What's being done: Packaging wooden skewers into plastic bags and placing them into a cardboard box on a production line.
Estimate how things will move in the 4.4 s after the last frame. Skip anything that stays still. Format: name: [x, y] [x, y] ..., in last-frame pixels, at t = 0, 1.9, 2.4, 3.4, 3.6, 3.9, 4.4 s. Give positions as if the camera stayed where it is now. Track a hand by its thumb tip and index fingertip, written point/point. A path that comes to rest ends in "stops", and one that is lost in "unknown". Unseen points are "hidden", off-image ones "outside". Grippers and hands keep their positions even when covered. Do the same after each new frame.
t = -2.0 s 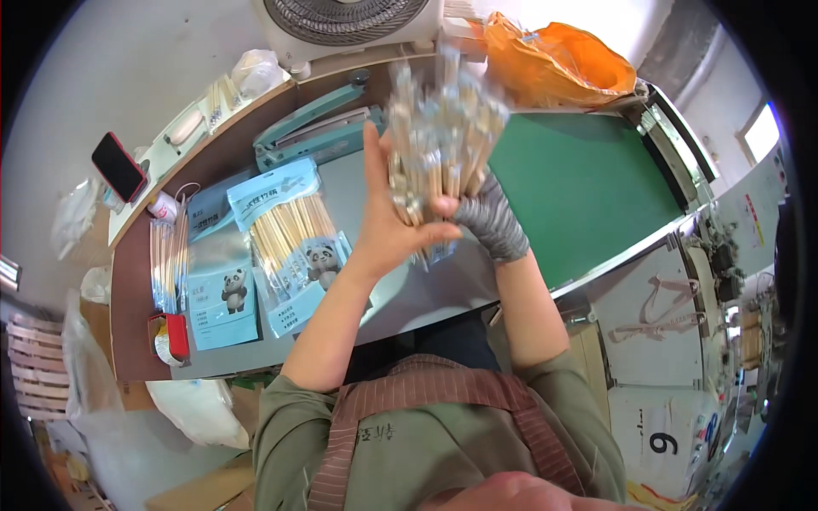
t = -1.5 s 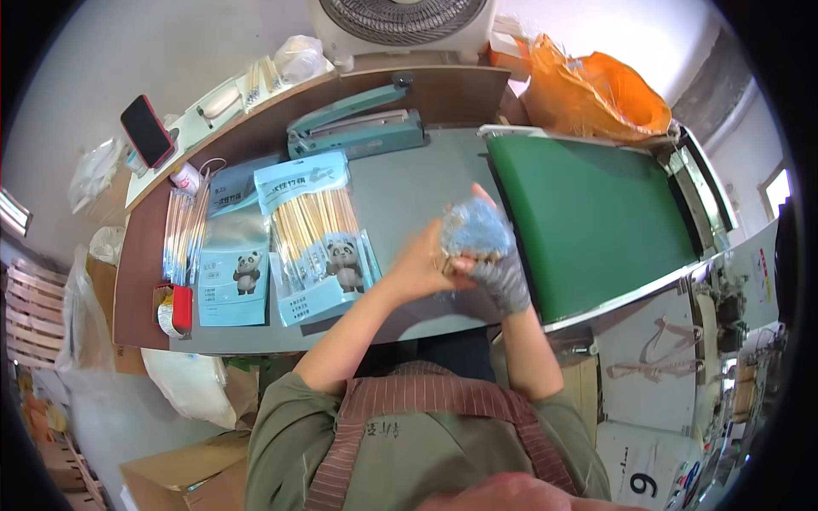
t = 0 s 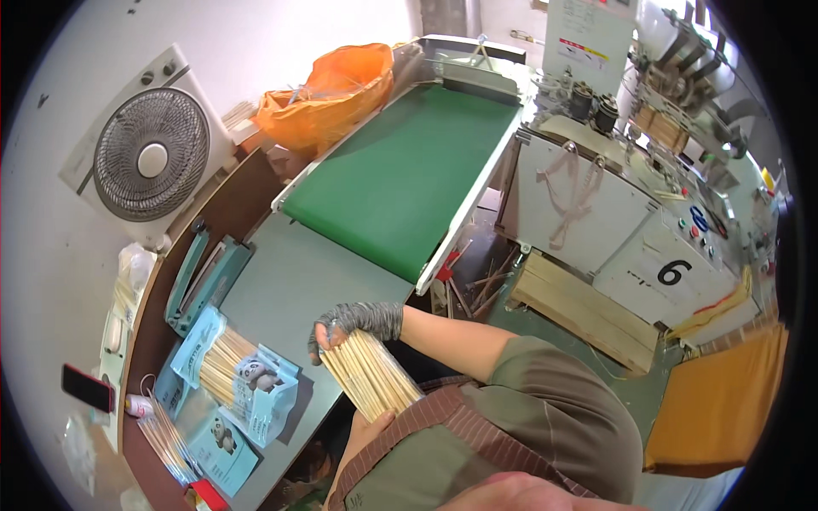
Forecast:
bundle of wrapped wooden skewers: [371, 377] [367, 377] [396, 370] [380, 374] [359, 370] [340, 335] [275, 302]
blue panda plastic bag: [204, 428] [151, 438] [135, 427] [276, 312] [315, 334] [311, 310] [272, 298]
left hand: [390, 411]/[392, 393] [151, 435]/[150, 422] [133, 442]/[127, 437] [337, 349]/[326, 331] [380, 410]/[366, 388] [327, 369]/[312, 342] [205, 338]/[214, 306]
right hand: [335, 342]/[327, 347] [346, 333]/[337, 339] [370, 328]/[361, 334] [335, 329]/[329, 334] [410, 385]/[394, 378] [378, 337]/[374, 310] [320, 247]/[305, 249]

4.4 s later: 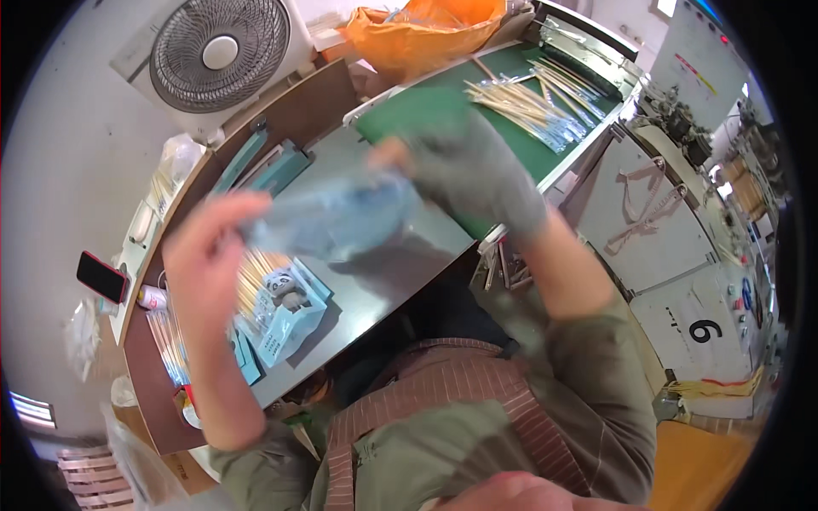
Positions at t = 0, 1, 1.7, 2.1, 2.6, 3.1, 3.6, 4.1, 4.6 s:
bundle of wrapped wooden skewers: [335, 224] [274, 232] [270, 284] [324, 353] [270, 503] outside outside outside outside
blue panda plastic bag: [330, 217] [290, 242] [274, 285] [321, 354] [258, 506] outside outside stops
stack of filled panda bags: [271, 296] [271, 296] [284, 304] [344, 358] [285, 497] outside outside stops
left hand: [240, 247]/[260, 213] [277, 309]/[284, 299] [249, 296]/[254, 298] [324, 398]/[332, 375] outside outside outside outside outside
right hand: [405, 175]/[386, 172] [339, 192]/[327, 205] [282, 277]/[286, 265] [378, 340]/[371, 323] [292, 479]/[265, 451] outside/[211, 508] [269, 447]/[259, 435] [285, 420]/[283, 410] [313, 429]/[306, 404]

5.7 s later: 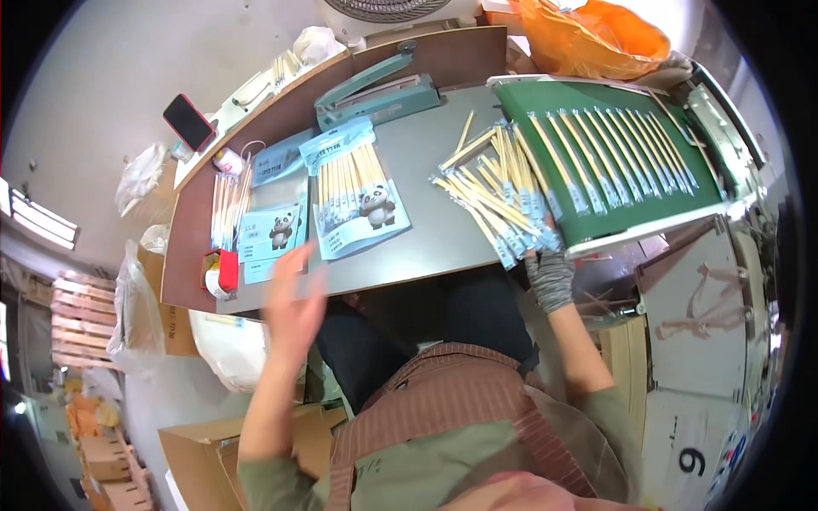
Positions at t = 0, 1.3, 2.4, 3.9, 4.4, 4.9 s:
linked strip of wrapped skewers: [534, 230] [493, 198] [650, 272] [576, 249] [638, 284] [676, 304]
left hand: [318, 277]/[310, 250] [490, 78]/[479, 106] [589, 276]/[597, 256] [541, 163]/[560, 170] [621, 270]/[624, 257] [610, 344]/[613, 342]
right hand: [528, 252]/[542, 223] [489, 298]/[467, 258] [720, 268]/[712, 264] [613, 314]/[594, 294] [682, 282]/[674, 266] [731, 303]/[727, 298]

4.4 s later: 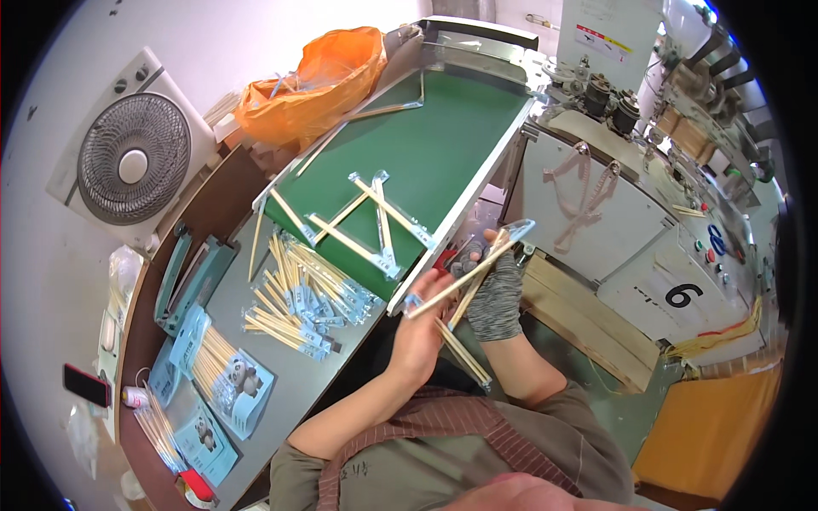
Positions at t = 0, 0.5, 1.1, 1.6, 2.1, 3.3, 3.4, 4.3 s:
linked strip of wrapped skewers: [467, 284] [529, 254] [396, 306] [326, 229] [285, 250] [616, 230] [618, 220] [529, 250]
left hand: [436, 291]/[439, 273] [481, 348]/[488, 340] [372, 311]/[379, 299] [236, 291]/[234, 286] [221, 319]/[211, 311] [409, 273]/[394, 238] [445, 263]/[430, 222] [463, 159]/[477, 164]
right hand: [510, 240]/[492, 236] [592, 189]/[582, 191] [414, 279]/[410, 266] [336, 243]/[344, 229] [311, 268]/[325, 253] [629, 183]/[614, 180] [625, 185]/[608, 186] [558, 206]/[540, 197]

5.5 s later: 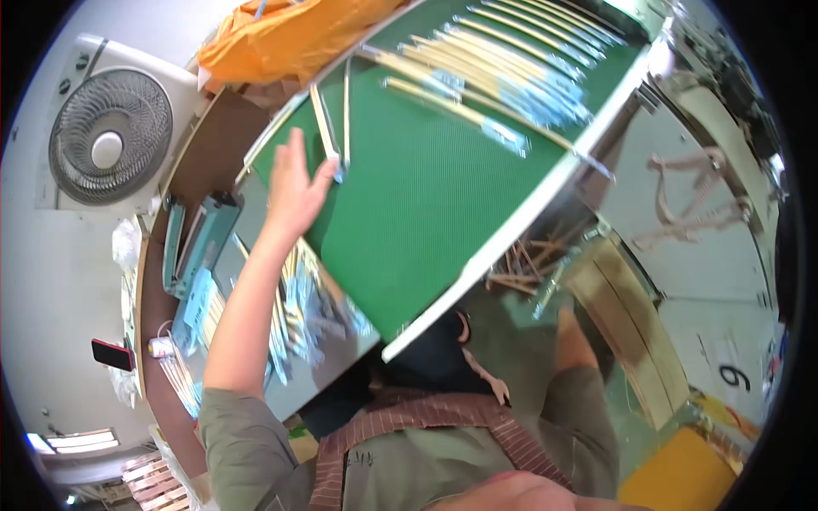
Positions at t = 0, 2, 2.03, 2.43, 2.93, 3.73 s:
linked strip of wrapped skewers: [559, 278] [567, 289] [570, 295] [587, 227] [595, 196] [483, 41]
bundle of wrapped wooden skewers: [304, 307] [304, 307] [304, 307] [304, 307] [304, 307] [299, 290]
loose batch of wrapped skewers: [492, 83] [492, 83] [492, 83] [401, 194] [501, 93] [517, 40]
single wrapped skewer pair: [325, 128] [266, 214] [262, 208] [205, 260] [205, 260] hidden
left hand: [329, 161]/[296, 130] [278, 204]/[234, 194] [278, 207]/[235, 196] [337, 196]/[317, 159] [423, 60]/[398, 49] [278, 295]/[258, 283]
right hand: [559, 288]/[565, 282] [607, 296]/[608, 299] [607, 298]/[608, 303] [571, 244]/[574, 249] [593, 217]/[590, 212] [513, 64]/[501, 43]

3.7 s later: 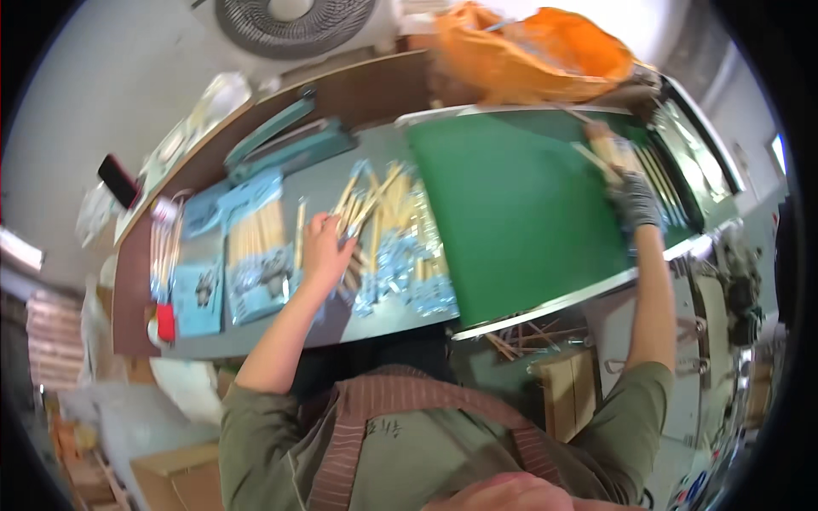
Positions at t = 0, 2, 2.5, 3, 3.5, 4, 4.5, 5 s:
bundle of wrapped wooden skewers: [390, 243] [281, 294] [303, 242] [287, 285] [194, 219] [239, 276] [233, 353] [257, 321]
loose batch of wrapped skewers: [624, 172] [470, 239] stops
left hand: [353, 239]/[342, 218] [314, 273]/[312, 259] [314, 229]/[299, 209] [320, 289]/[310, 269] [287, 250]/[243, 187] [306, 322]/[309, 282] [251, 318]/[262, 311] [171, 254]/[165, 254]
right hand: [613, 187]/[613, 168] [334, 279]/[342, 257] [349, 191]/[367, 182] [322, 282]/[340, 261] [248, 244]/[281, 161] [244, 312]/[284, 226] [261, 309]/[272, 312] [284, 279]/[293, 284]

